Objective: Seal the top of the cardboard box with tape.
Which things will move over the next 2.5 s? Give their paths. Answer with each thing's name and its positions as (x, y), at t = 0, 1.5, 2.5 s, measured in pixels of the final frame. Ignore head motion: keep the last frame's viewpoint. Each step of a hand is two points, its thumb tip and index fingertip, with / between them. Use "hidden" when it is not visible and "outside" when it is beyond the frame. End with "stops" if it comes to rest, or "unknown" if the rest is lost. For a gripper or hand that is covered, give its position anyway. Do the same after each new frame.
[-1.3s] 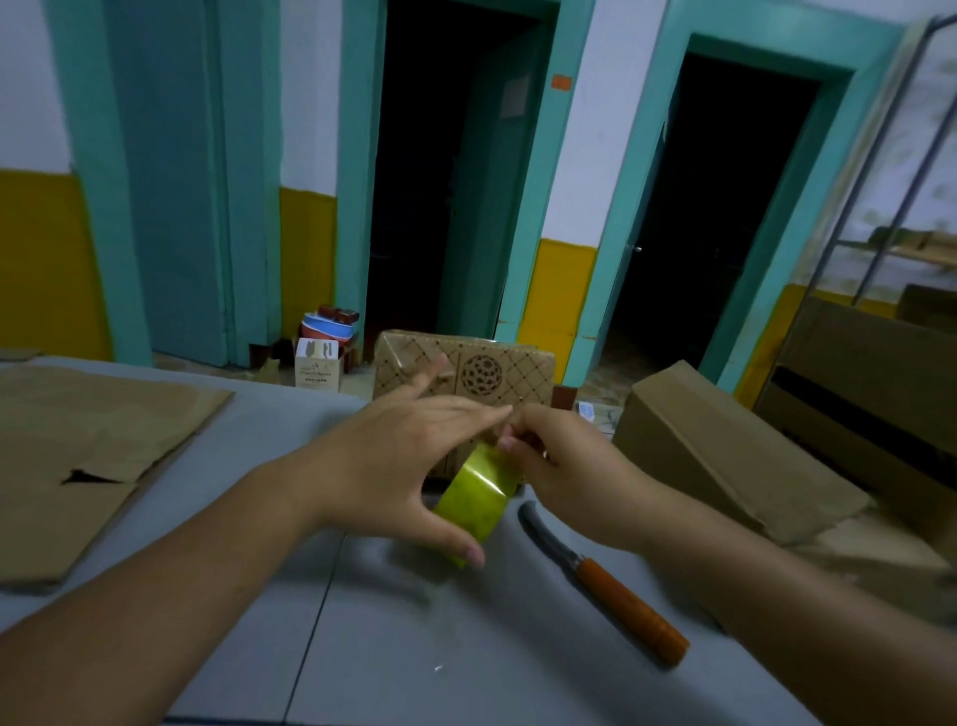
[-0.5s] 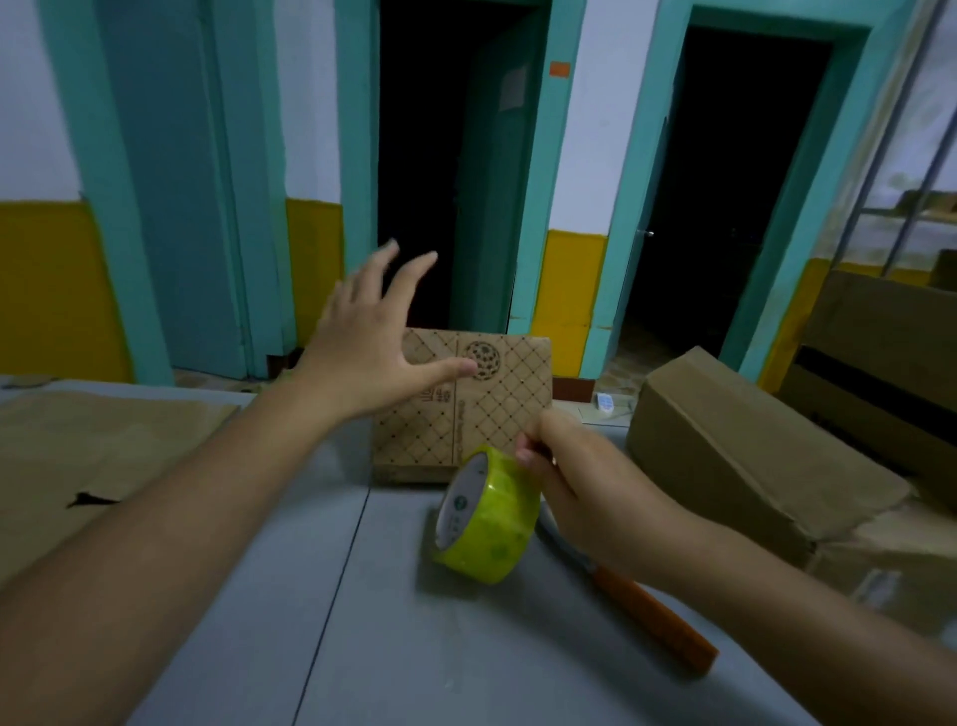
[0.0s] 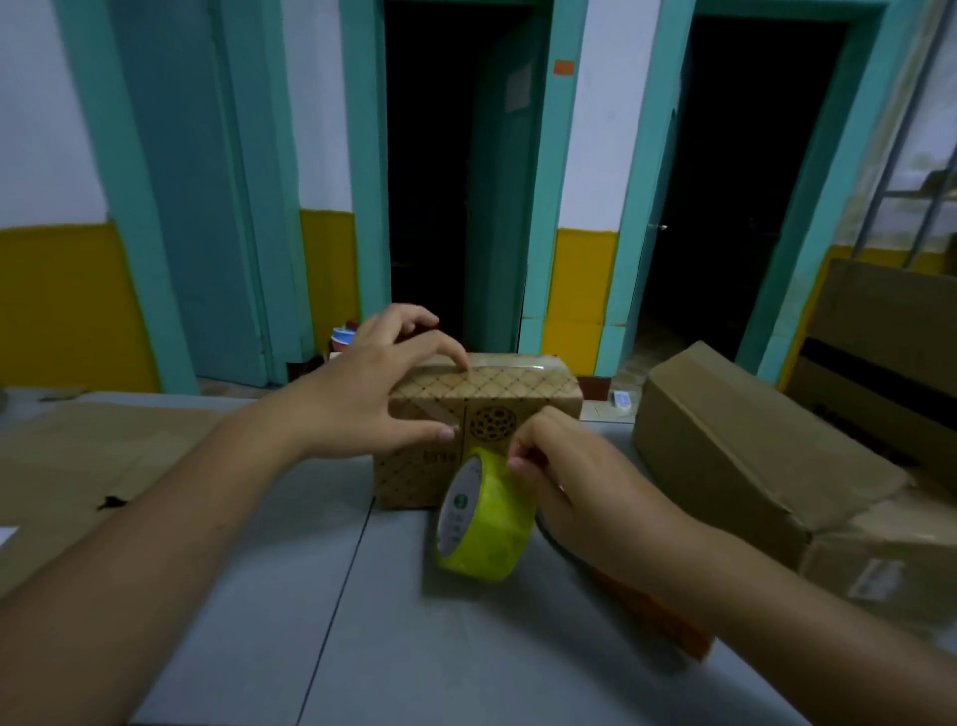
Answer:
small patterned cardboard box with label: (476, 424) (429, 424) (429, 424)
left hand: (458, 434)/(471, 367) (462, 461)/(497, 436) (479, 465)/(504, 439)
right hand: (508, 460)/(510, 468) (513, 482)/(503, 462) (505, 458)/(506, 468)

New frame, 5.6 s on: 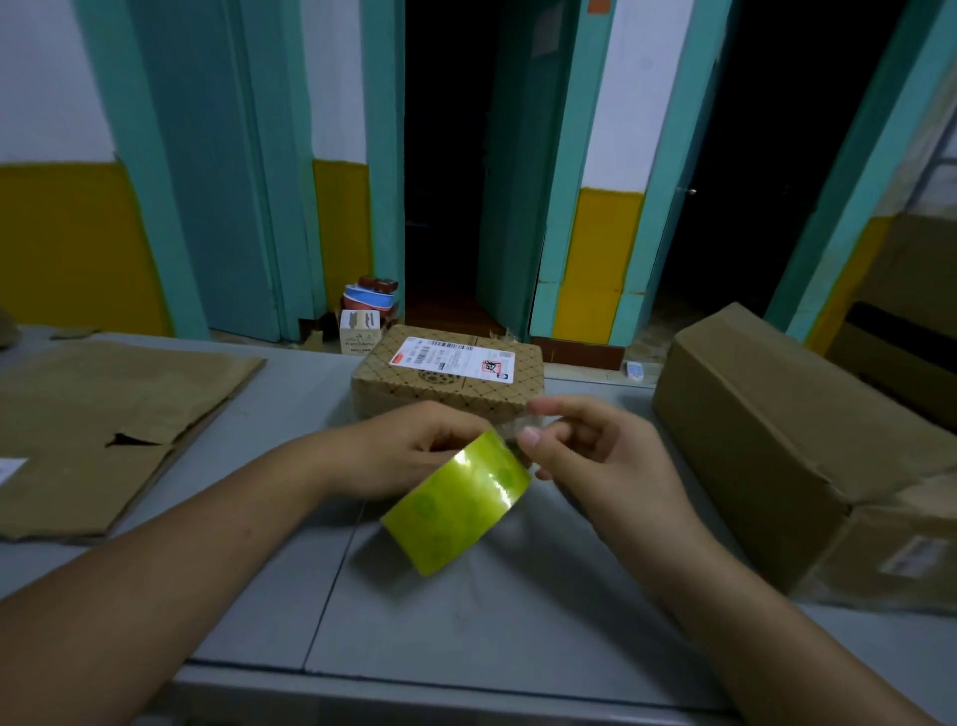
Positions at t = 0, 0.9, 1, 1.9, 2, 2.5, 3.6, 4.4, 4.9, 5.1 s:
yellow-green tape roll: (456, 501) (456, 497) (460, 499) (455, 477) (457, 485) (492, 477) (472, 478) (483, 519) (439, 515) (441, 518)
right hand: (524, 439)/(529, 404) (505, 430)/(495, 432) (510, 430)/(503, 437) (535, 420)/(526, 425) (532, 420)/(525, 426) (569, 398)/(552, 409) (630, 369)/(613, 377) (636, 420)/(639, 330) (497, 511)/(483, 445) (508, 501)/(494, 456)

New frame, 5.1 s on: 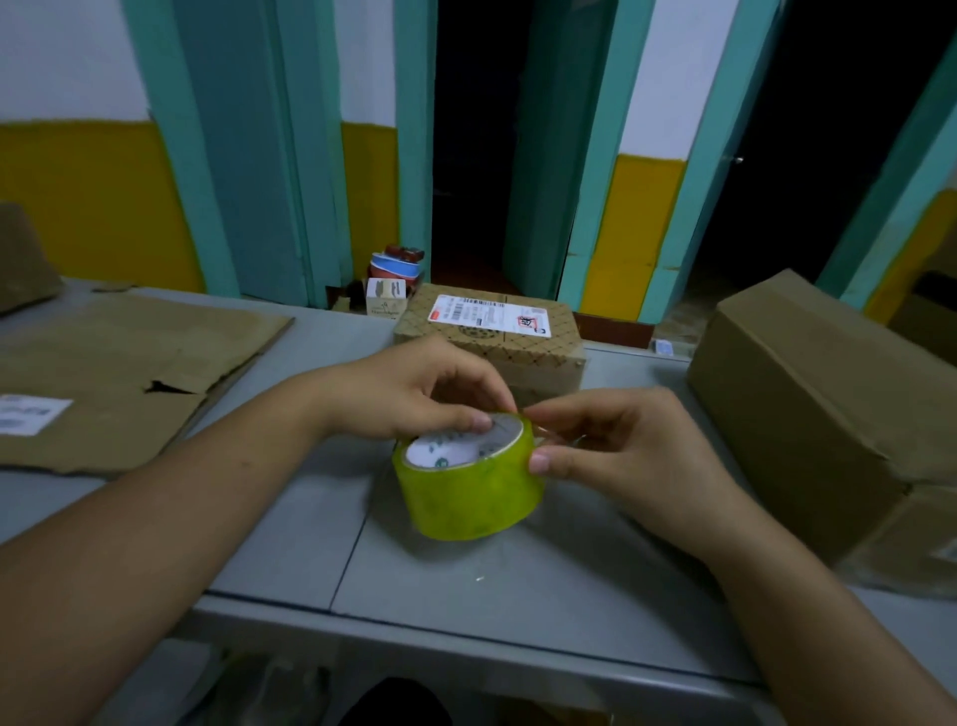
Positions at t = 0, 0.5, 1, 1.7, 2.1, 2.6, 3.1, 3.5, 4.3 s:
yellow-green tape roll: (467, 476) (459, 437) (455, 424) (469, 420) (461, 406) (479, 434) (495, 441) (471, 450) (479, 487)
curved knife with wooden handle: (583, 444) (583, 444) (583, 444) (583, 444) (583, 444) (706, 516) (681, 525) (703, 516) (759, 483)
left hand: (485, 417)/(510, 407) (484, 433)/(512, 408) (480, 428)/(494, 413) (474, 418)/(497, 396) (454, 409)/(474, 390) (465, 433)/(491, 428) (510, 389)/(467, 435) (515, 388)/(453, 438) (516, 394)/(473, 455)
right hand: (536, 461)/(523, 416) (546, 408)/(540, 408) (553, 423)/(546, 433) (532, 436)/(537, 423) (538, 441)/(542, 456) (573, 360)/(615, 400) (589, 358)/(634, 401) (611, 363)/(639, 393) (640, 337)/(657, 361)

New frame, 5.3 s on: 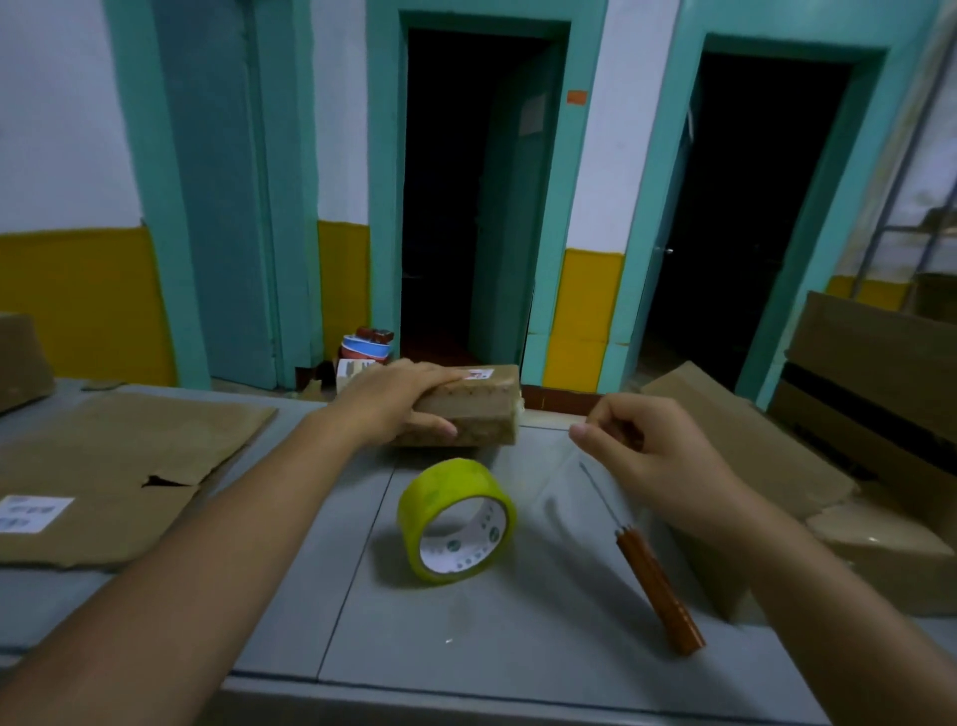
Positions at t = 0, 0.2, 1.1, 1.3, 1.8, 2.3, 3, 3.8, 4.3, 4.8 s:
yellow-green tape roll: (456, 519) (456, 519) (456, 519) (456, 519) (434, 553) (437, 567) (438, 557) stops
small patterned cardboard box with label: (456, 406) (460, 410) (465, 422) (472, 426) (457, 433) (457, 433) (466, 430) (454, 385) (452, 382) (447, 405)
curved knife with wooden handle: (639, 560) (632, 522) (668, 574) (648, 595) (603, 613) stops
left hand: (457, 431)/(469, 370) (466, 419)/(488, 367) (456, 432)/(491, 383) (451, 451)/(472, 407) (465, 489)/(440, 535) (467, 485)/(451, 552) (446, 486)/(482, 401) (444, 416)/(509, 333) (433, 434)/(504, 334) (436, 439)/(527, 363)
right hand: (572, 428)/(582, 450) (558, 408)/(567, 429) (575, 426)/(590, 440) (579, 427)/(596, 444) (578, 428)/(596, 443) (551, 359)/(579, 369) (475, 322)/(510, 325) (506, 326)/(544, 327) (512, 350)/(546, 361) (512, 380)/(517, 352)

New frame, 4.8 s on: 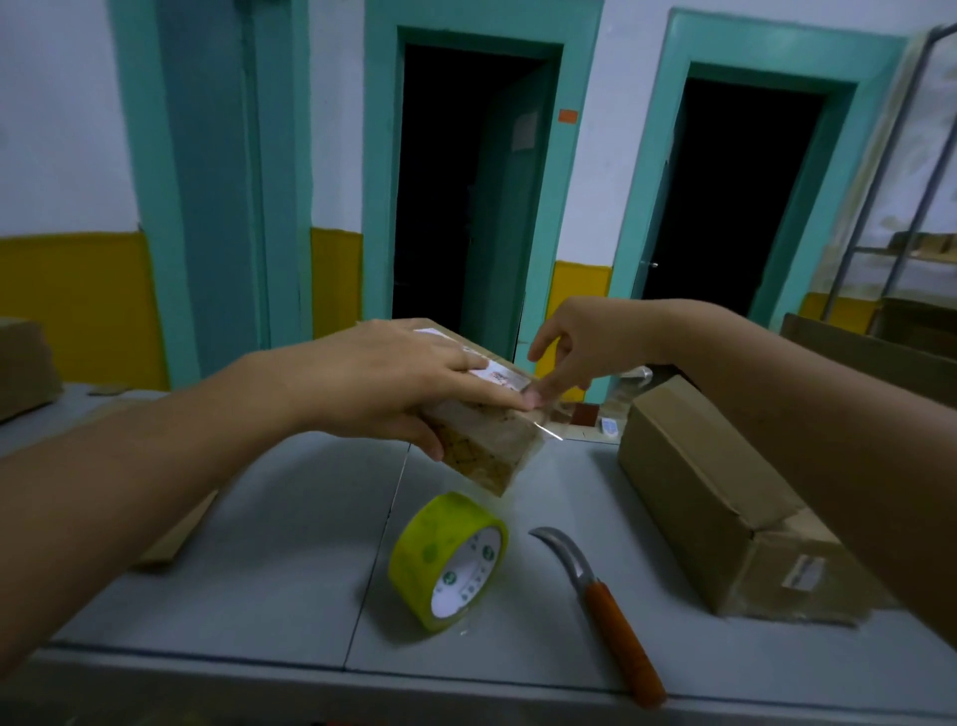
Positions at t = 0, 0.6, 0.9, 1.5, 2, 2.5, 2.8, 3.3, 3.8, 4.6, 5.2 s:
small patterned cardboard box with label: (467, 415) (466, 429) (453, 441) (452, 451) (442, 452) (442, 453) (436, 458) stops
curved knife with wooden handle: (603, 606) (603, 606) (603, 606) (603, 606) (603, 606) (603, 606) (607, 595) (595, 474) (573, 450) (555, 447) (617, 480)
left hand: (453, 446)/(540, 378) (436, 459)/(513, 401) (431, 473)/(497, 410) (442, 487)/(503, 426) (462, 492)/(533, 413) (466, 490)/(534, 408) (477, 495)/(530, 405) (470, 497)/(529, 402) (467, 492)/(528, 398) (469, 499)/(530, 400) (462, 492)/(518, 387)
right hand: (521, 392)/(523, 365) (528, 427)/(511, 396) (535, 423)/(518, 402) (529, 353)/(511, 343) (524, 360)/(518, 341) (555, 495)/(602, 498) (583, 590)/(641, 601) (584, 489)/(589, 496) (563, 454)/(560, 459) (555, 450)/(560, 467) (608, 482)/(625, 517)

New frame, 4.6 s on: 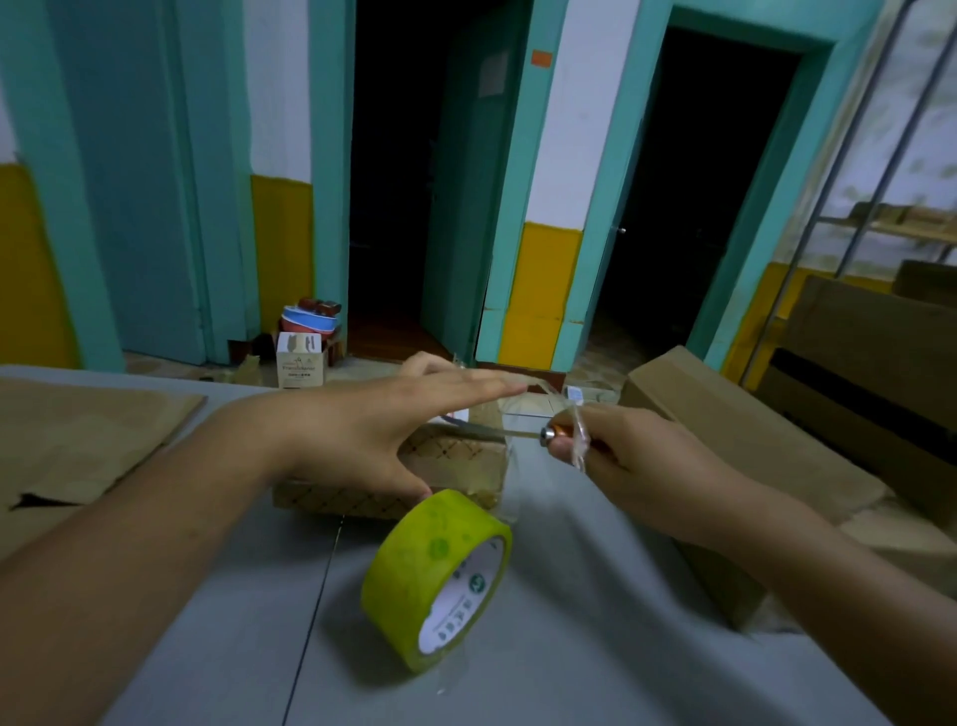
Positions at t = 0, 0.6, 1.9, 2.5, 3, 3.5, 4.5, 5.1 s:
yellow-green tape roll: (437, 579) (437, 579) (437, 579) (437, 579) (437, 579) (437, 579) (516, 547) (513, 560)
small patterned cardboard box with label: (401, 461) (398, 455) (421, 447) (417, 448) (414, 435) (410, 416) (401, 407) (416, 415)
curved knife with wooden handle: (550, 436) (628, 477) (591, 477) (626, 455) (532, 409) (608, 395) (581, 439) (593, 467)
left hand: (445, 508)/(525, 380) (436, 498)/(508, 362) (449, 481)/(493, 412) (450, 472)/(508, 425) (447, 475)/(506, 417) (418, 446)/(496, 378) (431, 450)/(482, 332) (469, 438)/(521, 347)
right hand: (554, 441)/(559, 462) (622, 483)/(642, 524) (578, 565)/(584, 509) (590, 506)/(604, 475) (495, 494)/(519, 422) (553, 448)/(576, 432) (506, 491)/(551, 494) (515, 522)/(558, 512)

